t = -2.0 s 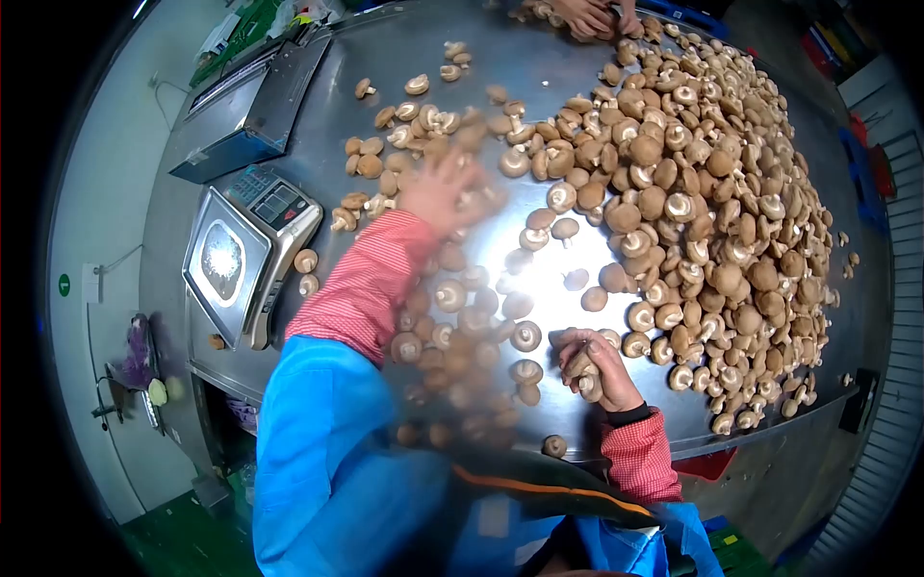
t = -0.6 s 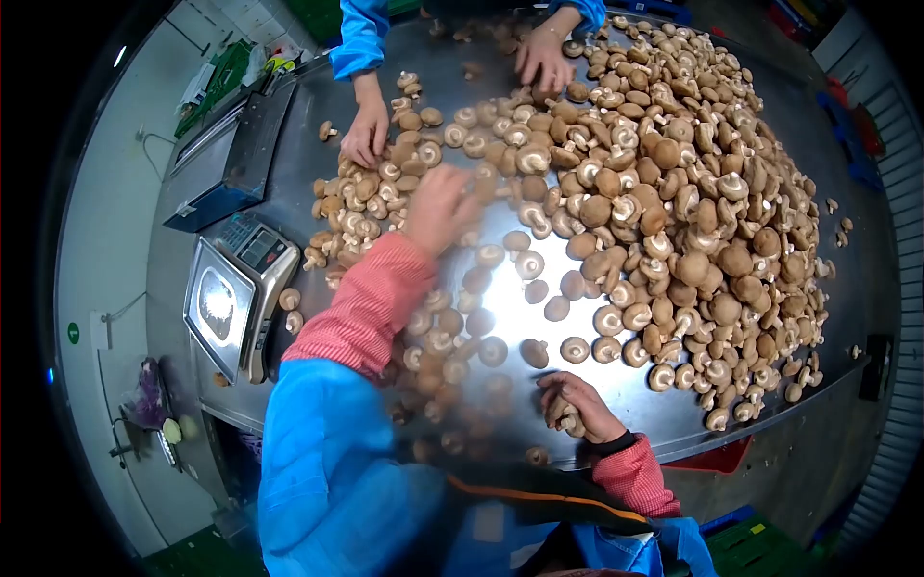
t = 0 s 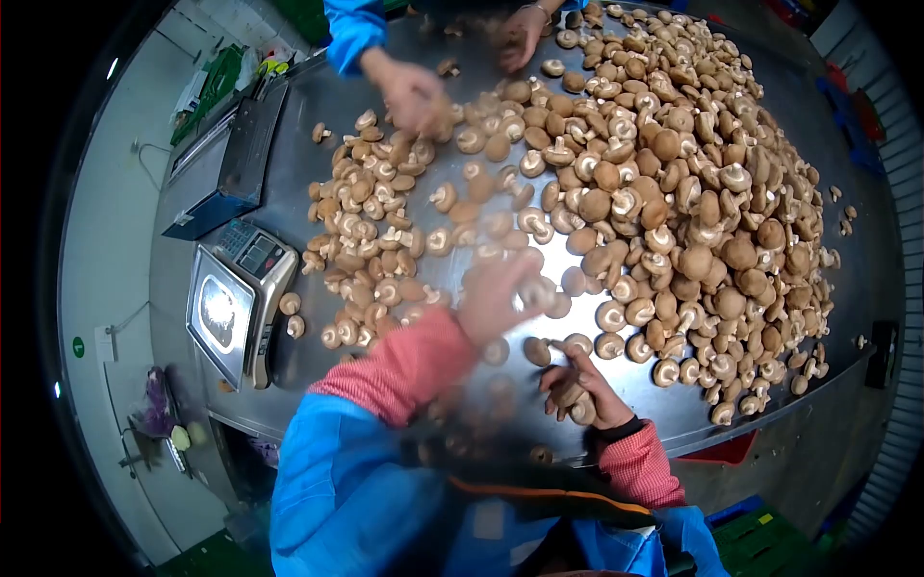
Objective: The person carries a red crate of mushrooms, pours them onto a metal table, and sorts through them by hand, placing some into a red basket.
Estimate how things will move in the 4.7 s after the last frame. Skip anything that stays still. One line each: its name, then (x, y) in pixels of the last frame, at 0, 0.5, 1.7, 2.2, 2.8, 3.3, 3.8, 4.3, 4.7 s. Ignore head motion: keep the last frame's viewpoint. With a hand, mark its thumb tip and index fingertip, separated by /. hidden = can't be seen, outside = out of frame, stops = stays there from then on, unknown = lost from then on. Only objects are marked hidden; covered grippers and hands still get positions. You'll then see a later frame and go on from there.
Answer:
handful of brown mushrooms: (575, 400) (601, 418) (714, 470) hidden hidden hidden hidden hidden hidden
pale round mushroom: (536, 294) (593, 388) (718, 445) hidden hidden hidden hidden hidden hidden
brown shiitake mushroom: hidden hidden (597, 240) (589, 255) (640, 442) (621, 433) (677, 469) hidden hidden
brown shiitake mushroom: hidden hidden hidden hidden (565, 217) (569, 281) (673, 440) hidden hidden
left hand: (545, 305)/(536, 270) (557, 189)/(565, 163) (587, 206)/(579, 167) (592, 284)/(579, 252) (551, 232)/(575, 193) (576, 305)/(572, 270) (642, 465)/(673, 419) (590, 328)/(612, 280) (442, 297)/(432, 250)
right hand: (580, 373)/(552, 346) (621, 391)/(581, 364) (744, 464)/(728, 430) (759, 438)/(738, 425) (647, 422)/(633, 422) (638, 412)/(608, 405) (680, 446)/(664, 421) (744, 457)/(718, 446) (718, 436)/(700, 434)

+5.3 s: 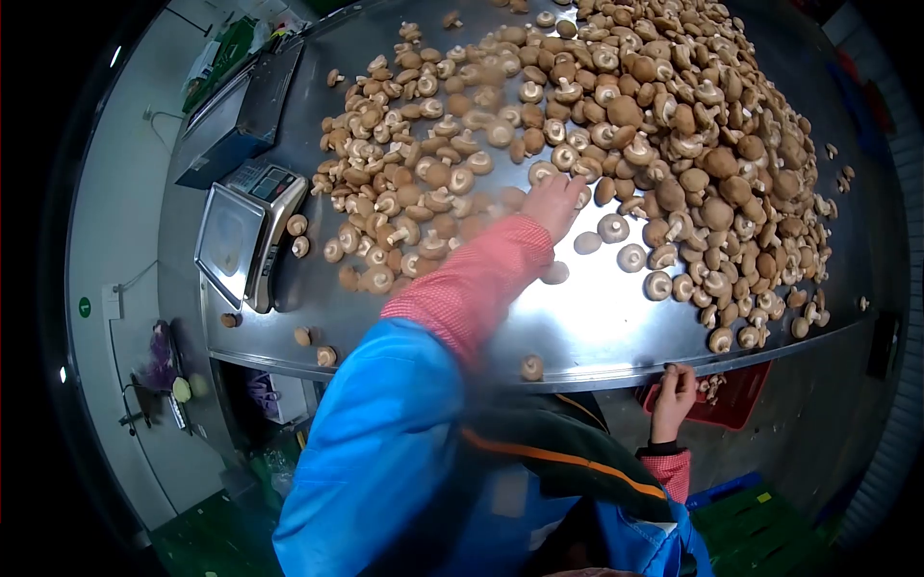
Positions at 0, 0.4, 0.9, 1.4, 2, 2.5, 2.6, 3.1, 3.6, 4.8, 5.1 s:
brown shiitake mushroom: (576, 193) (601, 321) (626, 323) (746, 359) hidden hidden hidden hidden hidden hidden hidden
white-stemmed mushroom: (614, 228) (614, 228) (625, 245) (755, 340) hidden hidden hidden hidden hidden hidden hidden
left hand: (579, 211)/(581, 179) (597, 331)/(603, 297) (623, 268)/(630, 238) (678, 264)/(714, 231) (662, 153)/(658, 108) (497, 202)/(509, 170) (489, 222)/(497, 188) (443, 192)/(449, 184) (452, 232)/(458, 203) (625, 186)/(646, 160) (605, 182)/(603, 144)
right hand: (670, 366)/(667, 370) (613, 292)/(596, 285) (646, 293)/(627, 279) (767, 344)/(773, 344) (684, 165)/(728, 146) (542, 250)/(553, 207) (526, 273)/(532, 229) (622, 202)/(640, 182) (577, 220)/(591, 198) (743, 339)/(773, 325) (667, 209)/(666, 171)

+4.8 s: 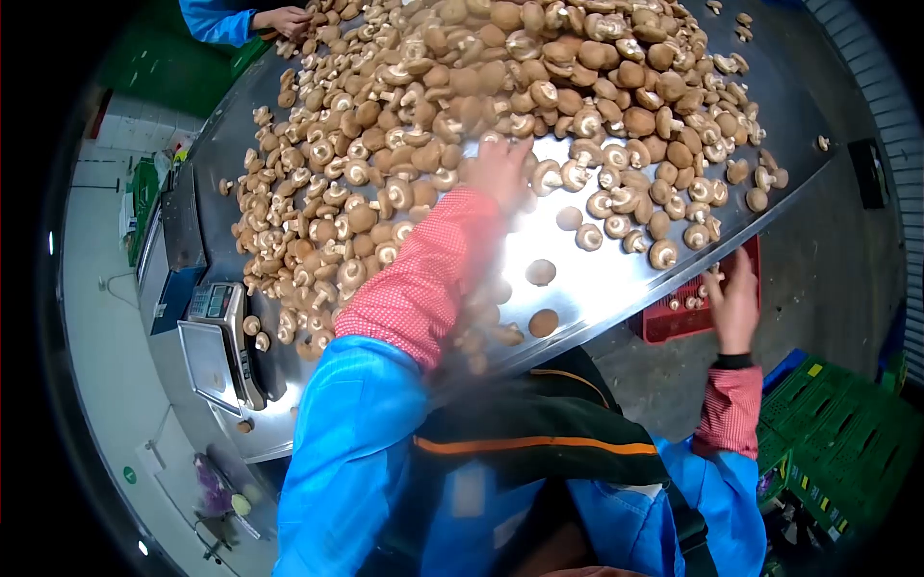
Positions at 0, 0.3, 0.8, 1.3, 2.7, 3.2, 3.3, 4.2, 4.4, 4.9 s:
large tan mushroom: hidden (471, 179) (434, 267) (575, 342) hidden hidden hidden hidden hidden hidden
handful of shiitake mushrooms: hidden hidden hidden hidden (483, 274) (482, 276) (476, 279) (506, 358) (502, 358) (530, 360)
left hand: (517, 178)/(527, 142) (478, 192)/(460, 157) (440, 283)/(422, 253) (577, 366)/(579, 329) (421, 365)/(415, 350) (370, 325)/(358, 316) (411, 344)/(400, 330) (373, 316)/(362, 305) (378, 306)/(363, 287) (510, 368)/(504, 336)
right hand: (706, 276)/(735, 248) (558, 184)/(539, 149) (548, 182)/(528, 162) (569, 307)/(549, 294) (476, 296)/(474, 270) (482, 287)/(485, 268) (477, 288)/(476, 267) (500, 329)/(483, 337) (493, 331)/(478, 339) (532, 324)/(505, 332)

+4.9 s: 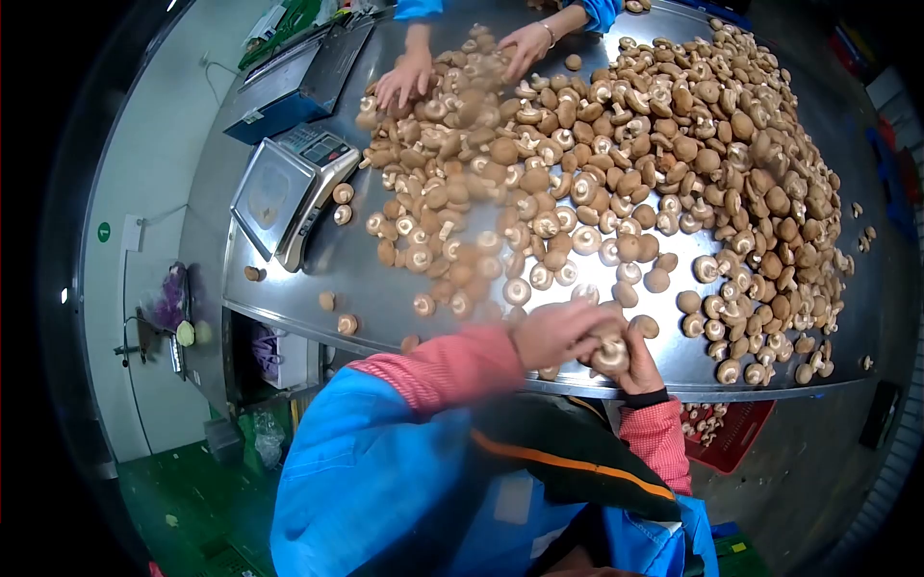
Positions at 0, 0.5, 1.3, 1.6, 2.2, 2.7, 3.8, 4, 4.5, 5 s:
handful of shiitake mushrooms: (608, 351) (747, 432) hidden hidden hidden hidden hidden hidden hidden hidden
white-stemmed mushroom: (705, 268) (705, 268) (705, 268) (675, 231) (667, 201) hidden hidden hidden hidden hidden
left hand: (593, 346)/(607, 315) (640, 318)/(670, 277) (480, 227)/(478, 174) (482, 204)/(475, 161) (607, 241)/(631, 205) (569, 265)/(587, 239) (467, 191)/(459, 154) (535, 226)/(540, 181) (530, 184)/(532, 146) (531, 123)/(538, 84)
right hand: (635, 320)/(598, 315) (781, 439)/(757, 423) (737, 349)/(746, 337) (664, 236)/(674, 217) (674, 188)/(657, 183) (582, 170)/(600, 168) (776, 447)/(758, 440) (767, 421)/(765, 420) (703, 357)/(705, 354) (691, 334)/(692, 331)

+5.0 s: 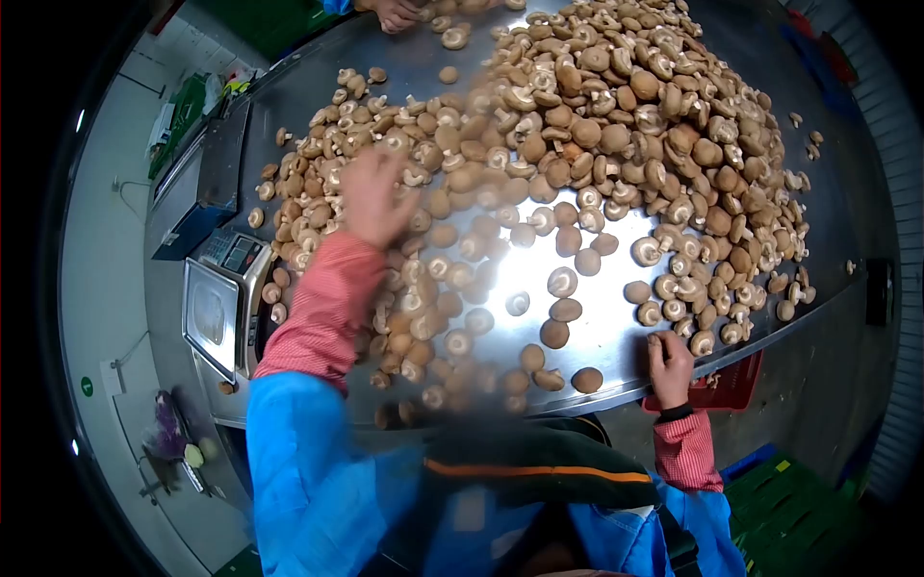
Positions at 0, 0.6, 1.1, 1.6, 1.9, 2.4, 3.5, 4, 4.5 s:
small bunch of mushrooms: hidden (551, 213) (539, 215) (556, 314) (544, 314) (549, 336) hidden hidden hidden
large brown mushroom: hidden hidden hidden (440, 143) (416, 166) (438, 151) hidden hidden hidden
left hand: (415, 192)/(406, 150) (463, 186)/(458, 143) (393, 222)/(372, 183) (443, 157)/(425, 136) (411, 180)/(415, 172) (431, 163)/(433, 155) (552, 151)/(560, 117) (614, 309)/(621, 280) (514, 158)/(495, 121)
right hand: (654, 340)/(655, 337) (558, 218)/(558, 203) (530, 212)/(539, 201) (550, 308)/(548, 302) (547, 300)/(534, 300) (554, 322)/(538, 318) (728, 372)/(742, 362) (638, 282)/(622, 270) (625, 318)/(613, 318)

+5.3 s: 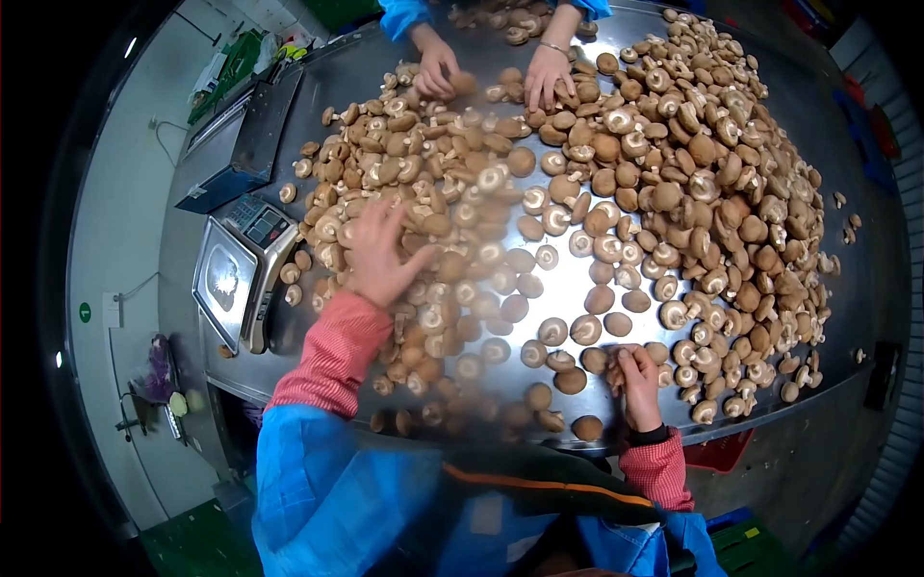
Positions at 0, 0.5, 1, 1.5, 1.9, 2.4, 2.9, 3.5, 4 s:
left hand: (431, 246)/(406, 201) (488, 239)/(482, 192) (394, 279)/(374, 237) (426, 370)/(412, 331) (440, 376)/(434, 338) (356, 283)/(344, 264) (410, 399)/(394, 372) (377, 365)/(355, 336) (549, 466)/(577, 437)
right hand: (623, 349)/(613, 357) (629, 355)/(621, 363) (627, 363)/(618, 373) (607, 358)/(599, 365) (589, 375)/(584, 382) (572, 390)/(568, 390) (562, 394)/(560, 396) (581, 403)/(578, 405) (598, 411)/(595, 411)

